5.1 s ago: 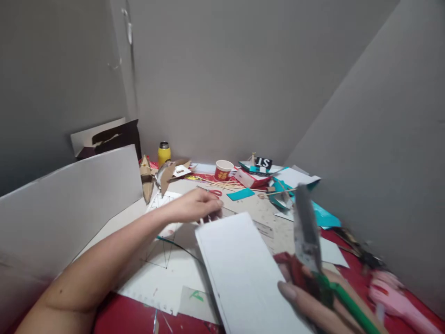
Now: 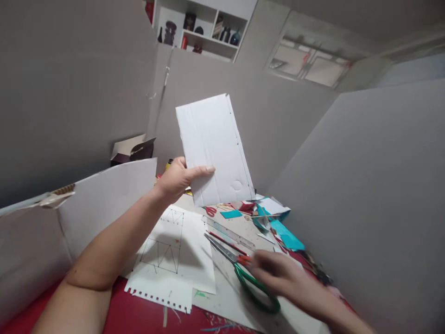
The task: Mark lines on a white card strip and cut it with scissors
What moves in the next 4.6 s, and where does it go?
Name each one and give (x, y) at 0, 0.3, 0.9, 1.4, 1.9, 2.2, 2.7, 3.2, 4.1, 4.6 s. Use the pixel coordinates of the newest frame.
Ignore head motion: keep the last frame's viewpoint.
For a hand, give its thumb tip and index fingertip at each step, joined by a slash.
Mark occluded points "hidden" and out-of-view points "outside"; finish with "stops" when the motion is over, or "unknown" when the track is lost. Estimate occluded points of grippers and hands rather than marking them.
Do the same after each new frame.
white card strip: (214, 151) (216, 150) (255, 201) (245, 222) (253, 213) (249, 235) (287, 167) (218, 161) (226, 157) (234, 170)
large green and orange scissors: (234, 259) (299, 272) (299, 272) (299, 272) (299, 272) (299, 272) (299, 272) (299, 272) (268, 252) outside
left hand: (218, 170)/(213, 166) (221, 171)/(215, 166) (260, 208)/(259, 205) (218, 157)/(227, 174) (248, 192)/(249, 187) (250, 210)/(260, 210) (213, 153)/(207, 147) (244, 190)/(236, 180) (241, 189)/(242, 186) (247, 198)/(239, 199)

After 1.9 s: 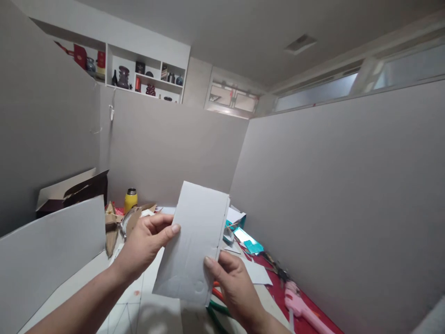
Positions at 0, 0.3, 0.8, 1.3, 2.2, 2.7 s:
white card strip: (195, 243) (187, 274) (215, 191) (158, 196) (161, 192) (171, 202)
large green and orange scissors: (216, 304) (216, 304) (216, 304) (216, 304) (217, 282) (262, 228)
left hand: (182, 225)/(186, 218) (185, 244)/(197, 240) (144, 192)/(141, 186) (181, 222)/(180, 210) (176, 222)/(181, 218) (183, 231)/(181, 231)
right hand: (206, 258)/(197, 258) (239, 238)/(225, 229) (240, 218)/(240, 225) (217, 270)/(213, 267) (239, 319)/(232, 305) (214, 249)/(215, 244)

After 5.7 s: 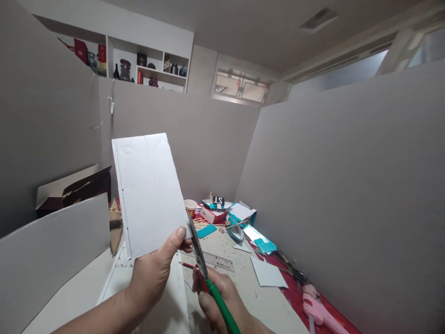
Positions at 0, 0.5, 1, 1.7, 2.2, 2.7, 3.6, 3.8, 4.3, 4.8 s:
white card strip: (149, 195) (148, 198) (150, 199) (151, 201) (173, 219) (196, 222) (154, 202) (156, 203) (159, 206) (160, 205)
large green and orange scissors: (205, 276) (205, 274) (205, 274) (206, 271) (252, 246) (253, 239) (220, 264) stops
left hand: (182, 227)/(186, 244) (180, 228)/(186, 244) (184, 230)/(190, 247) (186, 231)/(192, 249) (209, 262)/(211, 274) (186, 251)/(200, 233) (164, 211)/(160, 191) (165, 209)/(161, 191) (166, 209)/(163, 191) (167, 209)/(165, 193)
right hand: (194, 292)/(199, 295) (199, 292)/(204, 297) (199, 293)/(202, 298) (200, 293)/(195, 290) (221, 259)/(217, 262) (228, 256)/(229, 272) (215, 280)/(213, 281) (212, 279)/(210, 281) (210, 283)/(212, 286) (211, 281)/(220, 292)

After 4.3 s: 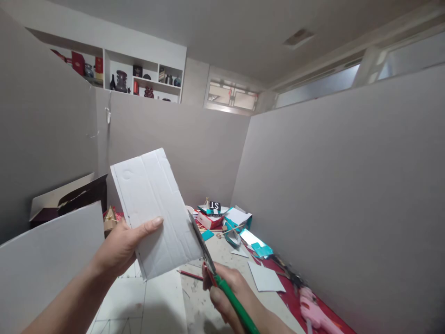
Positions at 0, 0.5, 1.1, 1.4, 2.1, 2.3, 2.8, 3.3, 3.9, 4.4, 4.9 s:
white card strip: (156, 213) (157, 213) (156, 212) (158, 213) (160, 214) (159, 217) (163, 221) (170, 225) (198, 259) (209, 278) (184, 261)
large green and orange scissors: (212, 269) (214, 270) (213, 269) (212, 270) (212, 269) (211, 270) (214, 265) (216, 263) (249, 240) (247, 250) (226, 258)
left hand: (162, 216)/(159, 198) (163, 216)/(161, 200) (162, 216)/(161, 198) (164, 217)/(162, 198) (164, 218)/(162, 198) (165, 219)/(163, 199) (169, 222)/(166, 201) (173, 226)/(170, 205) (201, 264)/(204, 245) (194, 247)/(199, 241) (174, 230)/(174, 220)
right hand: (207, 289)/(210, 293) (208, 287)/(217, 299) (210, 291)/(206, 291) (209, 290)/(207, 291) (206, 287)/(212, 296) (209, 290)/(209, 293) (210, 284)/(206, 285) (214, 282)/(208, 287) (234, 247)/(225, 252) (233, 263)/(217, 255) (225, 282)/(210, 276)

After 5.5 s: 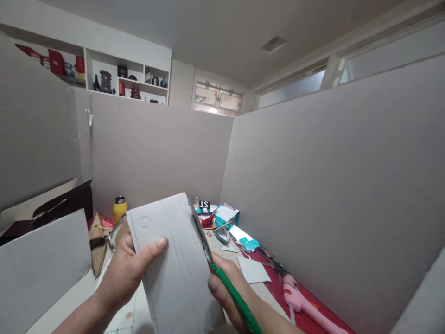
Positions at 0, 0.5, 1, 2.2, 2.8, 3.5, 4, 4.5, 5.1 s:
white card strip: (177, 269) (179, 269) (178, 268) (178, 268) (177, 268) (181, 271) (183, 272) (176, 276) (156, 333)
large green and orange scissors: (211, 260) (210, 259) (211, 259) (210, 260) (210, 261) (212, 262) (213, 261) (222, 243) (221, 251)
left hand: (164, 240)/(168, 231) (169, 236)/(170, 226) (167, 237)/(170, 228) (168, 237)/(171, 226) (166, 237)/(170, 235) (171, 239)/(176, 232) (172, 244)/(179, 238) (173, 246)/(178, 238) (174, 262)/(182, 263)
right hand: (208, 274)/(191, 272) (206, 271)/(190, 272) (215, 273)/(186, 266) (207, 273)/(188, 273) (207, 278)/(189, 278) (207, 273)/(185, 276) (211, 273)/(186, 272) (219, 251)/(215, 274) (208, 271)/(216, 281)

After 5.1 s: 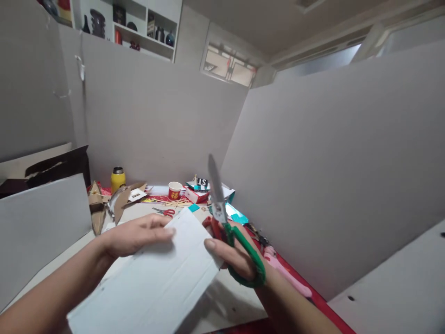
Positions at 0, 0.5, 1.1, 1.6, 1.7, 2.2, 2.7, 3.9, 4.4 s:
white card strip: (156, 283) (171, 198) (172, 200) (166, 186) (155, 183) (117, 162) (125, 165) (131, 175) (131, 178)
large green and orange scissors: (222, 220) (238, 227) (246, 226) (233, 210) (220, 214) (186, 249) stops
left hand: (175, 227)/(182, 229) (190, 221)/(201, 216) (190, 228)/(199, 216) (198, 233)/(202, 237) (184, 223)/(184, 243) (151, 202)/(158, 207) (161, 201)/(167, 211) (169, 206)/(170, 211) (167, 208)/(170, 219)
right hand: (208, 236)/(213, 245) (212, 229)/(206, 235) (212, 230)/(207, 235) (201, 215)/(196, 223) (187, 221)/(184, 233) (183, 270)/(175, 261) (177, 272)/(171, 260) (180, 272)/(174, 256) (182, 268)/(175, 260)

